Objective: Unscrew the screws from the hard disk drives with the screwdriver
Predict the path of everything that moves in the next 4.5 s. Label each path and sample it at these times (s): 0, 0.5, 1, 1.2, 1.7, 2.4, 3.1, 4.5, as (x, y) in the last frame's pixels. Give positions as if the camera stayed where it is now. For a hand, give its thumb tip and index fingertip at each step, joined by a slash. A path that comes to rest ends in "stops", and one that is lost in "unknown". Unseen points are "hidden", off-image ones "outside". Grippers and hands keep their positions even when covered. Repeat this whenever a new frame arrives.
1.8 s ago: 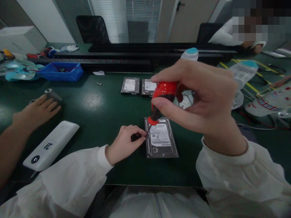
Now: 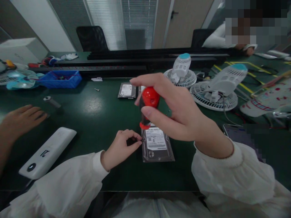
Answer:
red and black screwdriver: (147, 109) (150, 109) (148, 109) (146, 107) (150, 111) (154, 110) (145, 107) (148, 110)
right hand: (148, 106)/(130, 89) (137, 112)/(139, 90) (136, 116)/(132, 88) (142, 106)/(129, 87) (139, 111)/(135, 96) (144, 101)/(143, 87) (144, 106)/(130, 83) (145, 115)/(132, 90)

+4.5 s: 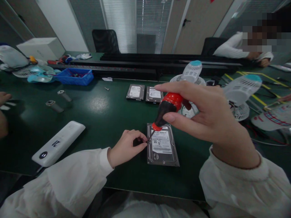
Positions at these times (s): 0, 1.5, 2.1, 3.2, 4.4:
red and black screwdriver: (165, 111) (167, 111) (166, 111) (165, 113) (171, 111)
left hand: (145, 144)/(146, 143) (145, 144)/(146, 143) (146, 151)/(146, 143) stops
right hand: (162, 116)/(151, 92) (166, 108)/(160, 96) (170, 110)/(152, 86) (157, 115)/(150, 92) (165, 109)/(156, 92)

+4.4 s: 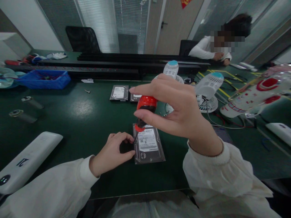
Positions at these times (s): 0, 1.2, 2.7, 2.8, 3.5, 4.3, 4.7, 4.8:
right hand: (136, 109)/(129, 93) (138, 112)/(128, 93) (144, 104)/(130, 90) (147, 103)/(129, 85) (150, 103)/(130, 91) (146, 107)/(131, 94) (148, 107)/(131, 90) (138, 110)/(135, 97)

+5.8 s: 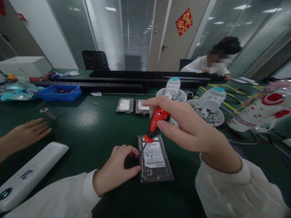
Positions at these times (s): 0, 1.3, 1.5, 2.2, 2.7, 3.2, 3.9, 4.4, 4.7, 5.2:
right hand: (156, 120)/(141, 107) (145, 124)/(145, 111) (152, 121)/(144, 114) (149, 123)/(146, 112) (157, 120)/(145, 112) (152, 121)/(149, 113) (155, 121)/(153, 119) (160, 119)/(147, 112) (150, 121)/(149, 108) (160, 118)/(145, 103)

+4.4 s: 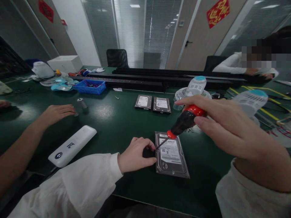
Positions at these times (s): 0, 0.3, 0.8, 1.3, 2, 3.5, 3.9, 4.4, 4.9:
left hand: (155, 160)/(153, 151) (154, 160)/(153, 151) (154, 160)/(153, 151) (154, 154)/(150, 149) stops
right hand: (189, 115)/(174, 108) (179, 116)/(176, 105) (189, 114)/(173, 100) (179, 115)/(174, 97) (181, 109)/(181, 107) (183, 120)/(178, 114) (187, 117)/(170, 98) (185, 118)/(169, 92) (178, 120)/(169, 98)

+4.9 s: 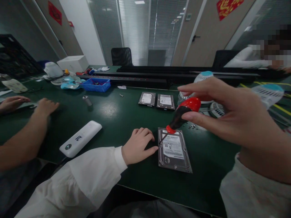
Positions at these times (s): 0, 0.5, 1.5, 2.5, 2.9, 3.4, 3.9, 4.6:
red and black screwdriver: (180, 117) (184, 118) (183, 117) (185, 116) (187, 117) (180, 117) (175, 119) (177, 114)
right hand: (181, 112)/(172, 91) (183, 113)/(176, 103) (191, 113)/(175, 96) (179, 110)/(183, 101) (191, 111)/(184, 104) (180, 114)/(172, 102) (166, 124)/(161, 95) (167, 118)/(171, 95)

